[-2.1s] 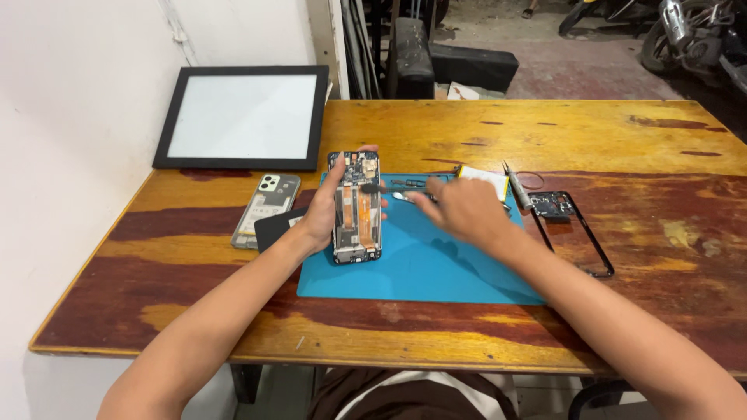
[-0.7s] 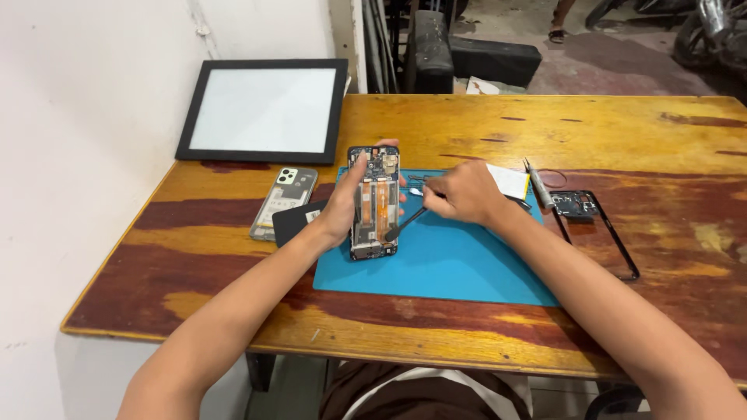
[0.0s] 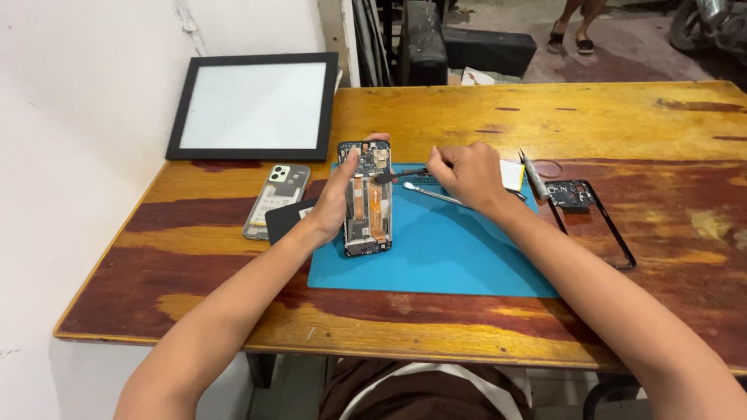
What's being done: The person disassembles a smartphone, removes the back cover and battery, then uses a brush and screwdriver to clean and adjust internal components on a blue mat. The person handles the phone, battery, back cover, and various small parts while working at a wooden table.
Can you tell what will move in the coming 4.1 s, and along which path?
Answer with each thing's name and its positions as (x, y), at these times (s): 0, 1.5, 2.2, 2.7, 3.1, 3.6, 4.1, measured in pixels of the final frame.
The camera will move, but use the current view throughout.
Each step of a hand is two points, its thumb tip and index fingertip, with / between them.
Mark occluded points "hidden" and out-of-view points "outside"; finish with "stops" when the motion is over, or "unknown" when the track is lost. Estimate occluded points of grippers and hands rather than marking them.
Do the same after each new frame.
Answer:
black cleaning brush: (414, 173) (403, 217) (397, 219) (396, 230) (400, 241) (414, 238) (414, 238)
left hand: (352, 148)/(385, 138) (338, 146)/(387, 139) (382, 173)/(394, 170) (388, 177)/(393, 143) (382, 173)/(381, 137) (351, 149)/(390, 141) (340, 146)/(390, 141)
right hand: (435, 154)/(445, 172) (410, 191)/(425, 200) (410, 193)/(429, 200) (406, 209)/(418, 209) (404, 222)/(425, 215) (515, 151)/(533, 153) (530, 180)/(542, 177)

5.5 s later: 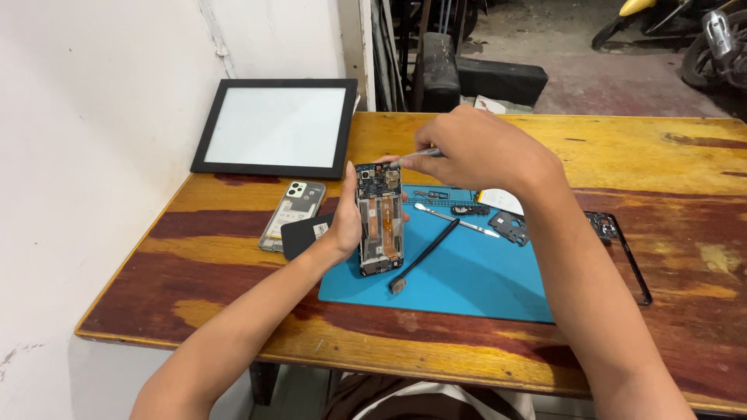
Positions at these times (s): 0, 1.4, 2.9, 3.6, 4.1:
opened smartphone with exposed internals: (379, 218) (383, 217) (382, 216) (372, 215) (366, 211)
silver precision screwdriver: (425, 154) (432, 150) (411, 156) (410, 161) (420, 157)
left hand: (347, 166)/(398, 161) (352, 165)/(398, 162) (357, 162)/(404, 175) (354, 157)/(388, 162) (351, 154)/(383, 169)

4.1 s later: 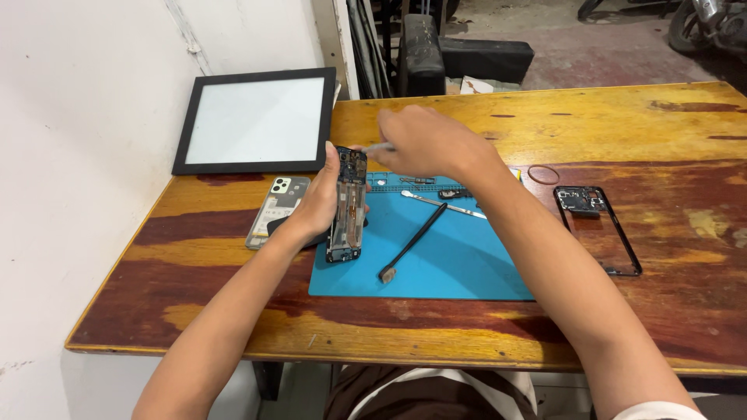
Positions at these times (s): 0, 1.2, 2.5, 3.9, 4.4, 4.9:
silver precision screwdriver: (383, 147) (385, 147) (385, 157) (385, 163) stops
right hand: (366, 154)/(401, 147) (372, 163)/(391, 134) (371, 167)/(383, 157) (374, 174)/(389, 167) stops

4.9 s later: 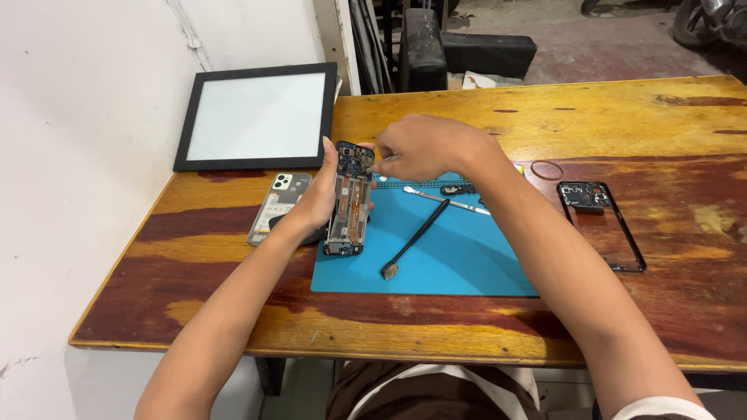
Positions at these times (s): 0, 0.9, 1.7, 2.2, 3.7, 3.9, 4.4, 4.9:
silver precision screwdriver: (389, 161) (380, 162) (382, 161) (388, 165) (387, 165) (381, 165) (382, 165) (402, 144)
left hand: (322, 142)/(374, 147) (324, 140)/(371, 145) (323, 142)/(370, 148) (324, 143)/(372, 149) (324, 143)/(373, 148) (324, 143)/(370, 147) (325, 142)/(370, 148) (355, 163)/(370, 148)
right hand: (377, 172)/(394, 168) (370, 164)/(404, 175) (374, 173)/(411, 176) (378, 183)/(387, 150) (372, 180)/(390, 152) (379, 174)/(401, 163) (375, 172)/(401, 173) (402, 157)/(415, 139)

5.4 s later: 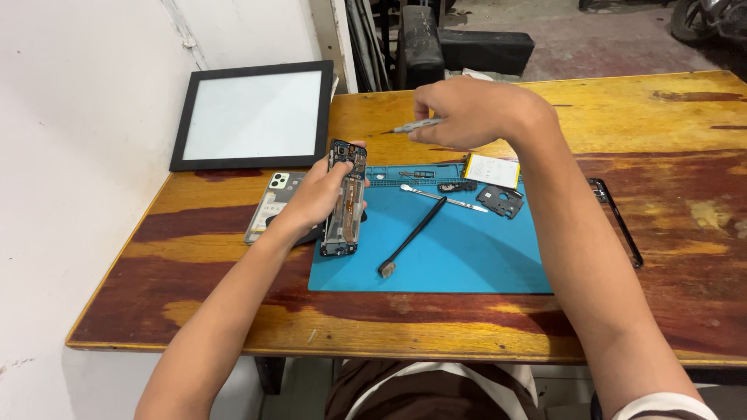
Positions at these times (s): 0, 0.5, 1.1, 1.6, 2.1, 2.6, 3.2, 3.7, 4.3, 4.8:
silver precision screwdriver: (416, 126) (424, 109) (425, 108) (449, 159) (448, 155) (385, 131) (383, 122) (387, 110) (391, 99) (389, 110)
small black speaker module: (456, 187) (456, 187) (456, 187) (456, 188) (455, 175) (368, 161) (366, 152) (367, 135) (369, 126) (371, 138)
left hand: (346, 163)/(363, 148) (343, 159)/(349, 156) (335, 152)/(341, 151) (339, 156)/(347, 154) (343, 158)/(355, 163) (337, 156)/(374, 169) (337, 159)/(374, 172) (340, 163)/(377, 176) stops
right hand: (415, 139)/(429, 120) (429, 115)/(443, 107) (429, 139)/(444, 120) (464, 192)/(463, 178) (458, 178)/(462, 172) (380, 155)/(376, 150) (377, 146)/(375, 145) (374, 125)/(376, 128) (379, 117)/(381, 122) (381, 134)/(383, 139)

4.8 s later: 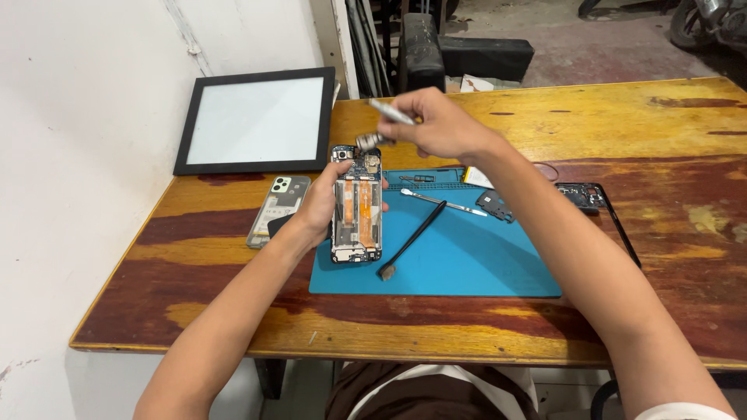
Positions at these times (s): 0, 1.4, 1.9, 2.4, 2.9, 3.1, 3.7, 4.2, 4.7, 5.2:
opened smartphone with exposed internals: (356, 204) (345, 191) (347, 192) (343, 191) (344, 191) (344, 191) (344, 191) (344, 192) (348, 199) (362, 215)
silver precision screwdriver: (391, 112) (389, 147) (386, 149) (380, 146) (380, 146) (380, 145) (380, 145) (378, 147) (381, 118) (379, 116)
small black speaker module: (373, 140) (388, 179) (396, 175) (397, 171) (398, 172) (399, 172) (398, 173) (394, 170) (396, 149) (373, 146)
left hand: (346, 163)/(381, 180) (346, 157)/(354, 147) (350, 158)/(355, 145) (343, 155)/(352, 146) (344, 155)/(352, 145) (345, 157)/(352, 146) (345, 157)/(353, 145) (343, 157)/(351, 146) (345, 156)/(360, 162) (355, 170)/(391, 185)
right hand: (382, 136)/(384, 141) (384, 162)/(389, 165) (374, 155)/(387, 150) (375, 152)/(384, 165) (374, 151)/(383, 166) (374, 150)/(384, 165) (372, 148)/(390, 167) (374, 140)/(391, 159) (377, 122)/(393, 137) (370, 136)/(377, 120)

